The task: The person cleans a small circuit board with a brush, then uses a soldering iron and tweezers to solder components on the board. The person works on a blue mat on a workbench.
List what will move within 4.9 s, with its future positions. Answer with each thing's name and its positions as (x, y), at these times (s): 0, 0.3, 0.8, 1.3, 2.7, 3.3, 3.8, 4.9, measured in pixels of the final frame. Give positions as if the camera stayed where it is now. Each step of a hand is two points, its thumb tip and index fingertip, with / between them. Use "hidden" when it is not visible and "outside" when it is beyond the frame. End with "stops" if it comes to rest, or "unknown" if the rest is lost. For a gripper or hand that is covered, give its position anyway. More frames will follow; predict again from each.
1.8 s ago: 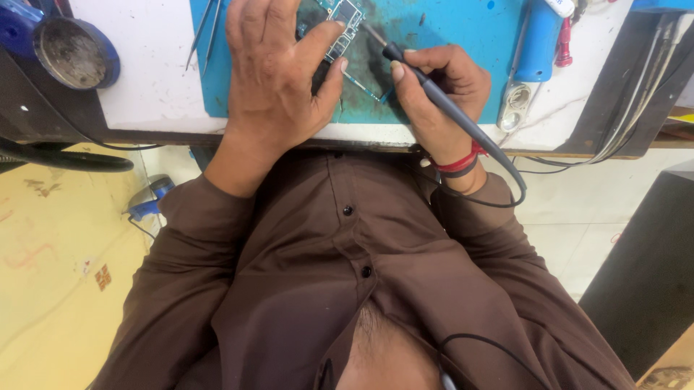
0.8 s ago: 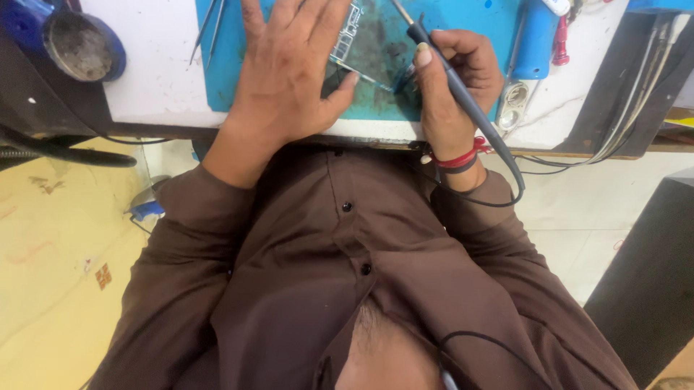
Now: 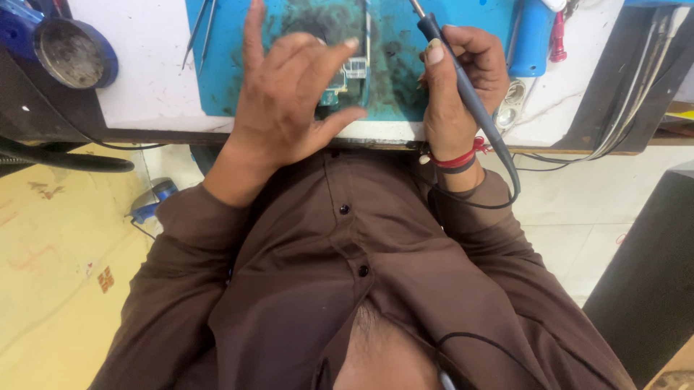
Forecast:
small circuit board: (349, 67) (352, 21) (341, 20) stops
grey soldering iron: (460, 76) (460, 78) (399, 113) (409, 110) (427, 107) (392, 111) stops
metal tweezers: (204, 19) (204, 19) (204, 19) (204, 19) hidden (214, 36) (246, 42) (250, 37)
left hand: (355, 114)/(345, 42) (377, 74)/outside (326, 101)/(306, 49) (335, 80)/(314, 14) (236, 31)/outside (210, 26)/(211, 18) (291, 43)/(270, 30) (294, 40)/(277, 31)
right hand: (438, 47)/(450, 33) (440, 49)/(452, 33) (369, 87)/(381, 79) (378, 83)/(389, 77) (404, 77)/(415, 70) (359, 82)/(369, 77) (356, 87)/(365, 80) (356, 89)/(361, 77)

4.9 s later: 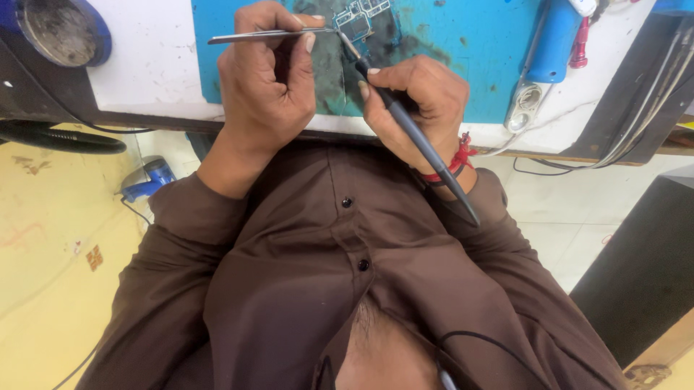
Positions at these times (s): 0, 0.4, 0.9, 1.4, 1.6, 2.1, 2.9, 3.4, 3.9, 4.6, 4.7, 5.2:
grey soldering iron: (400, 115) (402, 110) (404, 109) (403, 108) (404, 107) (417, 100) (401, 116) (399, 116) (398, 116) (398, 112) stops
right hand: (367, 89)/(374, 77) (370, 88)/(377, 75) (373, 85)/(381, 74) (373, 86)/(379, 73) (371, 85)/(377, 72) (382, 69)/(395, 49) (368, 84)/(381, 80) (369, 85)/(380, 81) (368, 84)/(377, 79) stops

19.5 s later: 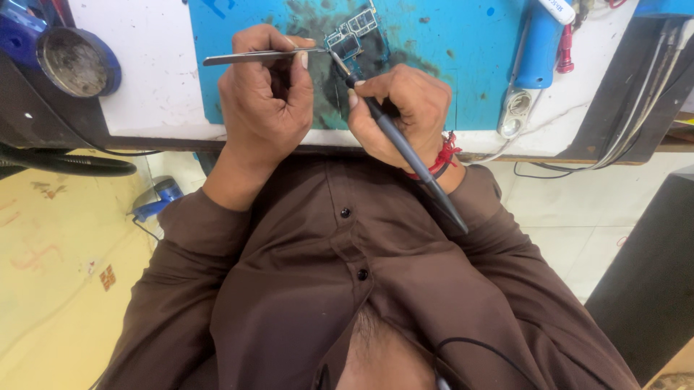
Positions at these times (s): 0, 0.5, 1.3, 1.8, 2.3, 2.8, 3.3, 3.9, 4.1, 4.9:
grey soldering iron: (386, 125) (384, 124) (408, 102) (397, 122) stops
right hand: (356, 96)/(366, 92) (354, 95)/(366, 92) (366, 79)/(384, 62) (364, 90)/(374, 90) (362, 92)/(373, 90) (363, 92)/(372, 91) (360, 92)/(372, 91) (362, 89)/(371, 89) stops

